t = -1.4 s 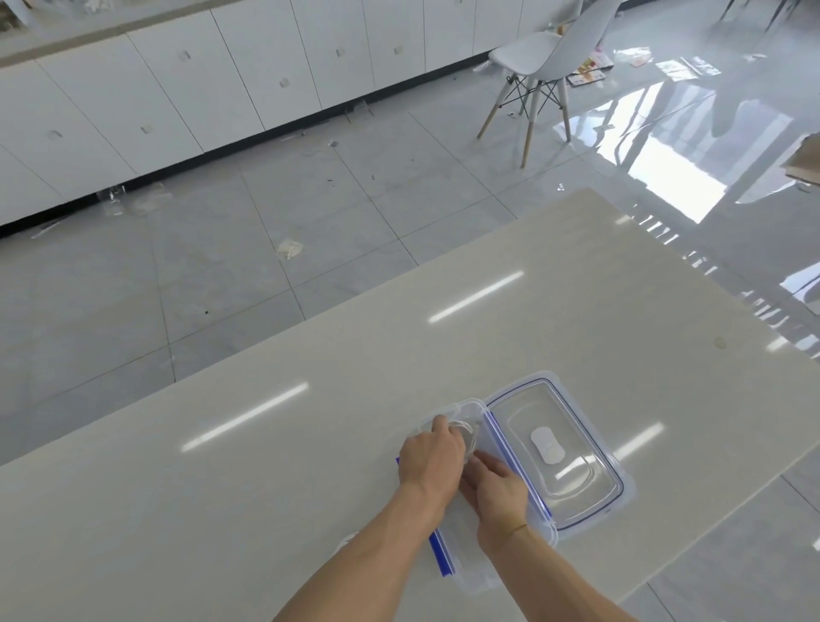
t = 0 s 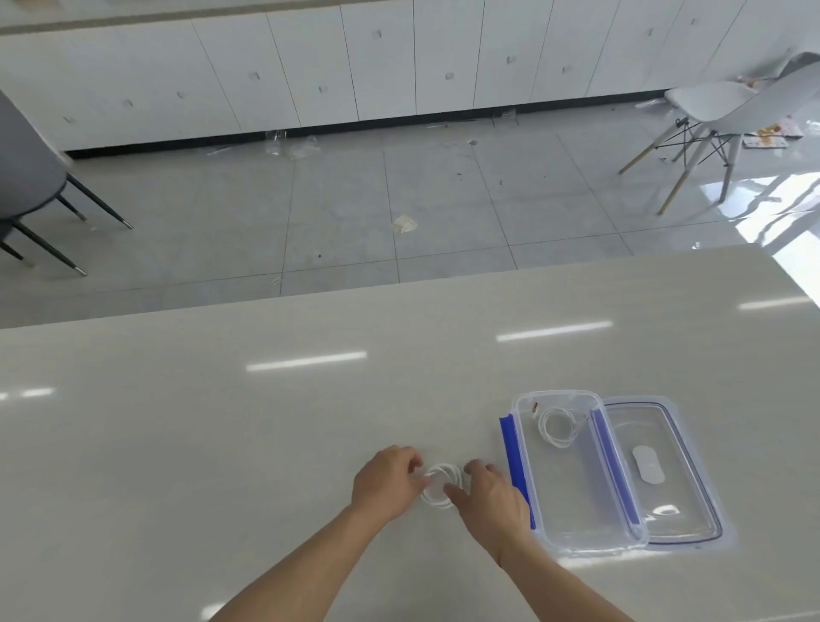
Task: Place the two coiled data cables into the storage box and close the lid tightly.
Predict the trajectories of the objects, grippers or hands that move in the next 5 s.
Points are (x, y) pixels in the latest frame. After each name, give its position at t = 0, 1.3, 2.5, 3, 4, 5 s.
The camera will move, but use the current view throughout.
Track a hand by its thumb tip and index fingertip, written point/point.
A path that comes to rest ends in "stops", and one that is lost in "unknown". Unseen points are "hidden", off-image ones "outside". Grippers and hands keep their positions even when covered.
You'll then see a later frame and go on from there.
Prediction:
coiled white data cable: (442, 485) (446, 500) (568, 484) (560, 490) stops
clear lid with blue seal: (657, 469) (657, 469) (657, 469) (657, 469) (652, 468) (695, 448)
left hand: (429, 472)/(420, 461) (435, 490)/(432, 486) (543, 456)/(552, 457) (537, 459)/(542, 457) (612, 403)/(603, 397) (662, 382)/(662, 370)
right hand: (448, 479)/(465, 472) (456, 503)/(461, 511) (590, 489)/(587, 488) (582, 498)/(582, 480) (720, 510)/(725, 494) (789, 511)/(807, 510)

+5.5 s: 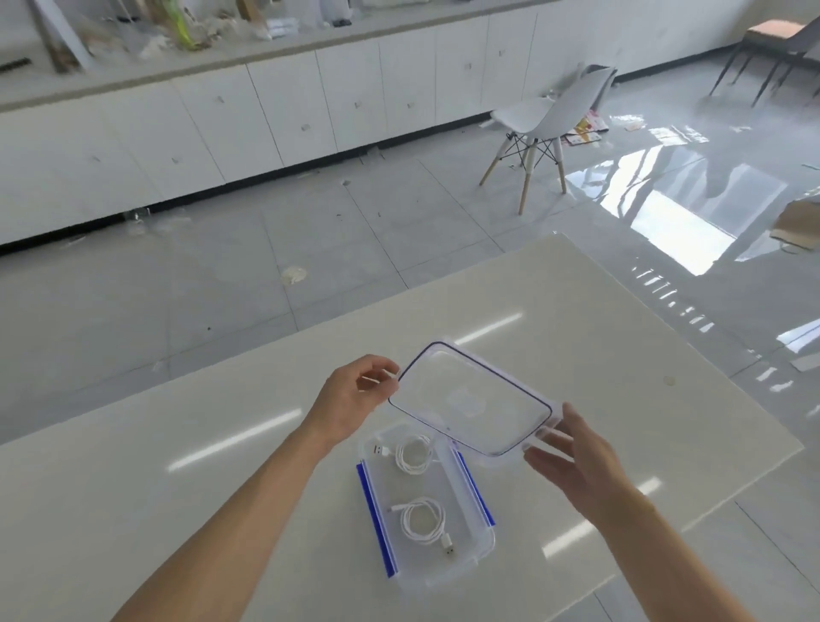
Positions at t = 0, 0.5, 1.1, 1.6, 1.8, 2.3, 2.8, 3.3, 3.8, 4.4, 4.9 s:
clear lid with blue seal: (469, 400) (426, 454) (429, 486) (429, 487) stops
left hand: (392, 387)/(397, 380) (387, 528)/(390, 515) (436, 568)/(440, 554) (442, 567)/(443, 555) (432, 543)/(427, 519) (422, 505)/(390, 444) (424, 511)/(392, 449) (383, 487)/(340, 457) (385, 500)/(375, 495) (387, 497)/(382, 496) (382, 487)/(368, 477)
right hand: (555, 406)/(537, 426) (457, 402)/(454, 416) (439, 431)/(434, 416) (441, 432)/(441, 413) (440, 432)/(447, 405) (431, 494)/(437, 443) (433, 502)/(438, 448) (430, 495)/(434, 447) (397, 490)/(400, 438) (397, 487)/(400, 435) (400, 480)/(403, 431)

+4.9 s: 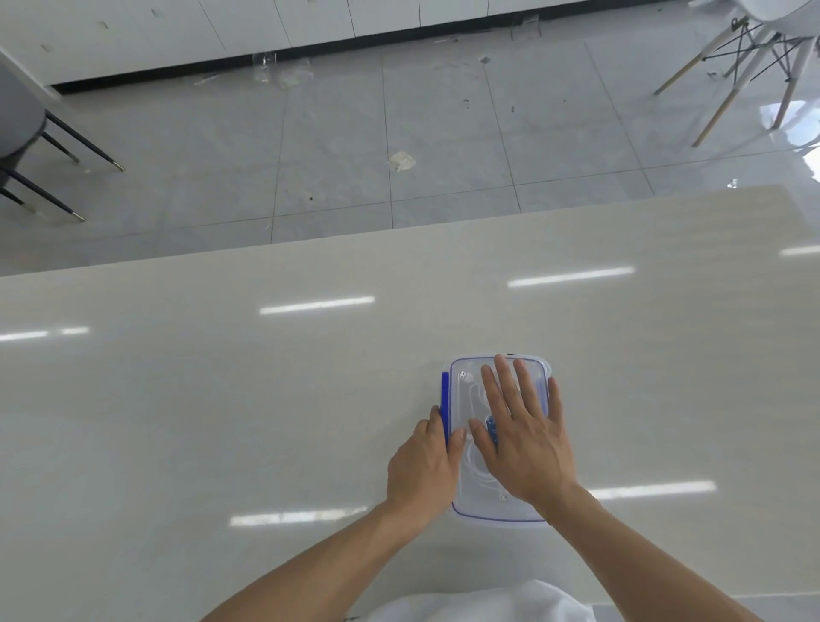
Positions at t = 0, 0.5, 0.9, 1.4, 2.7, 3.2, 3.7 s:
coiled white data cable: (499, 398) (499, 398) hidden hidden hidden (505, 405) (455, 448)
coiled white data cable: (477, 462) (477, 462) hidden hidden hidden hidden (397, 447)
clear lid with blue seal: (500, 437) (501, 440) (504, 443) (502, 440) (499, 440) (495, 442) (415, 439)
clear storage box with blue latches: (497, 442) (497, 442) (497, 442) (497, 442) (497, 442) (494, 445) (417, 442)
left hand: (458, 420)/(443, 402) (458, 423)/(442, 377) (538, 481)/(541, 388) (563, 469)/(533, 392) (539, 449)/(533, 389) (531, 509)/(507, 446) (396, 481)/(400, 434)
right hand: (476, 418)/(494, 371) (543, 432)/(559, 413) (544, 439)/(541, 435) (541, 438)/(550, 433) (538, 432)/(561, 398) (527, 377)/(528, 359) (479, 449)/(497, 449)

